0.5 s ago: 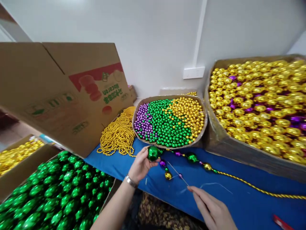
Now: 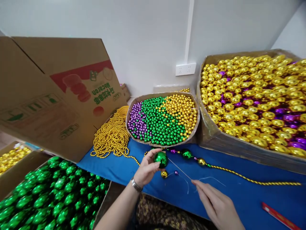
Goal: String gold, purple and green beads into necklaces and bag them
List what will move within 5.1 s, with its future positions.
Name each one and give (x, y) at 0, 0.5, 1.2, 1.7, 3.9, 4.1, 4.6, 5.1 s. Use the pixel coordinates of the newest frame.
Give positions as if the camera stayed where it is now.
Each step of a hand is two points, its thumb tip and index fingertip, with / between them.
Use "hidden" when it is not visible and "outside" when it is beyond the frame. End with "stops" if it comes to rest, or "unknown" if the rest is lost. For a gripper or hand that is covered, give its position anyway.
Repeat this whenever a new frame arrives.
long beading needle: (181, 171) (183, 178) (182, 160) (193, 159) (248, 171) (251, 166) (291, 175) (281, 174)
large green bead: (161, 160) (167, 167) (194, 173) (203, 171) (261, 186) (267, 185) (274, 189) (272, 189)
small gold bead: hidden hidden hidden (182, 132) (245, 173) (253, 172) hidden hidden
left hand: (160, 163)/(161, 150) (170, 177)/(168, 154) (177, 143)/(178, 139) (183, 136)/(186, 132) outside outside outside (304, 143)/outside
right hand: (200, 191)/(191, 181) (200, 188)/(191, 180) (206, 188)/(200, 179) (214, 187)/(208, 179) (263, 198)/(244, 195) (263, 195)/(248, 190) (276, 191)/(268, 177) (283, 191)/(258, 180)

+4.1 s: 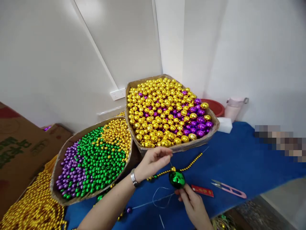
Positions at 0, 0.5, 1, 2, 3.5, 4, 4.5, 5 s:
long beading needle: (172, 165) (177, 167) (182, 164) (146, 189) (129, 202) (130, 202) (127, 190) (125, 191)
large green bead: (177, 180) (174, 185) (175, 184) (140, 207) stops
medium purple bead: hidden hidden hidden (115, 163) (106, 190) (114, 195) (135, 200) (133, 201)
left hand: (170, 156)/(174, 151) (177, 165)/(177, 166) (186, 133)/(190, 131) (116, 165)/(116, 158) (104, 191)/(105, 185) (118, 201)/(111, 181) (107, 171)/(111, 170) (105, 174)/(110, 169)
right hand: (179, 188)/(176, 188) (181, 182)/(177, 171) (183, 178)/(176, 176) (152, 202)/(148, 197) (140, 218)/(137, 212) (137, 217)/(134, 210) (140, 211)/(139, 204) (138, 213)/(136, 205)

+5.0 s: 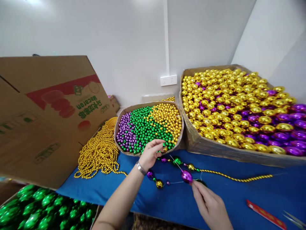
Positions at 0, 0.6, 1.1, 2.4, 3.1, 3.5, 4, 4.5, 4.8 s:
long beading needle: (178, 165) (178, 167) (177, 164) (178, 169) (179, 173) (181, 175) (176, 174) stops
medium purple bead: (186, 177) (186, 177) (187, 176) (183, 174) (182, 180) (185, 181) (182, 181) stops
medium gold bead: (165, 149) (166, 149) (167, 149) (170, 159) (178, 167) (177, 168) (171, 166) stops
small green bead: (164, 144) (171, 158) (180, 167) (176, 166) (179, 172) (181, 176) (176, 173) stops
small purple bead: hidden hidden hidden hidden hidden (134, 139) (152, 148) (160, 157) (160, 156)
left hand: (163, 144)/(165, 142) (169, 153)/(171, 147) (167, 149)/(169, 145) (173, 162)/(173, 153) (166, 165)/(164, 148) (132, 144)/(135, 141) (149, 147)/(152, 145) (158, 155)/(158, 154) (158, 154)/(158, 153)
right hand: (194, 189)/(189, 182) (196, 189)/(190, 182) (195, 187)/(190, 182) (193, 188)/(187, 176) (184, 182)/(183, 183) (187, 182)/(185, 185) stops

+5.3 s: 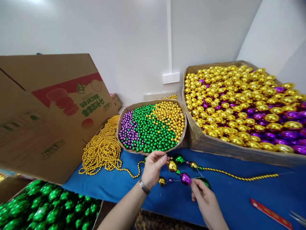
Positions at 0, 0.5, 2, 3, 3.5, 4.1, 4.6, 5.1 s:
beaded necklace strand: (162, 181) (162, 181) (162, 181) (144, 177) (149, 174) (130, 171) stops
long beading needle: (179, 172) (181, 172) (188, 163) outside outside (228, 156) (177, 181) (170, 184)
large green bead: (204, 184) (204, 184) hidden (155, 171) (152, 175) (147, 179) stops
medium purple bead: (185, 179) (187, 179) (189, 187) (170, 183) (161, 181) stops
medium gold bead: (172, 166) (174, 165) (183, 180) (175, 180) stops
small green bead: (178, 172) (181, 171) hidden hidden (169, 181) stops
small purple bead: (167, 159) (167, 157) hidden (183, 183) stops
large green bead: hidden hidden hidden hidden hidden hidden (100, 174) (152, 163)
left hand: (166, 156)/(164, 154) (165, 155)/(164, 155) (186, 164)/(188, 163) (175, 178)/(175, 174) (153, 178)/(155, 166) unknown
right hand: (191, 182)/(188, 181) (192, 182)/(190, 182) (192, 176)/(186, 167) (305, 165)/outside (297, 169)/(296, 168) (221, 174)/(217, 169) (188, 200)/(182, 194) (186, 204)/(177, 197)

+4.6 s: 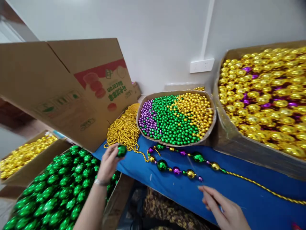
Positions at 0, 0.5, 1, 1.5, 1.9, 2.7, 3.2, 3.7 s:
long beading needle: (194, 174) (186, 175) (189, 177) (187, 158) (197, 159) (204, 157) (203, 156) (203, 162)
large green bead: (121, 151) (169, 151) (174, 157) (195, 172) (207, 175) (212, 172) (211, 171) (208, 172)
small gold bead: hidden hidden hidden hidden hidden hidden (191, 130) (196, 145)
left hand: (117, 151)/(119, 147) (163, 144)/(170, 145) (171, 153)/(173, 148) (183, 151)/(186, 144) (192, 133)/(195, 135) (177, 121)/(180, 121) (190, 128)/(191, 128) (195, 143)/(193, 142)
right hand: (205, 195)/(198, 187) (203, 197)/(193, 189) (203, 195)/(194, 186) (208, 189)/(200, 183) (221, 192)/(213, 185) (225, 191)/(218, 184) (225, 190)/(216, 182) (223, 191)/(215, 183)

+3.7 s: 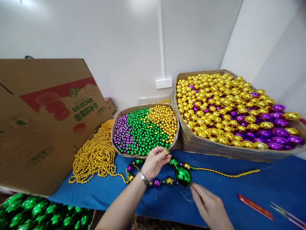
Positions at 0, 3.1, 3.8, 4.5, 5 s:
long beading needle: (176, 167) (200, 169) (176, 173) (178, 176) (173, 166)
large green bead: (183, 176) (199, 185) stops
medium purple bead: hidden hidden (162, 153) (169, 162) (178, 172)
left hand: (166, 152)/(165, 150) (177, 130)/(177, 123) (159, 145)/(164, 147) (167, 155)/(170, 155) (159, 147)/(160, 143)
right hand: (194, 190)/(188, 185) (205, 187)/(197, 177) (190, 193)/(183, 185) stops

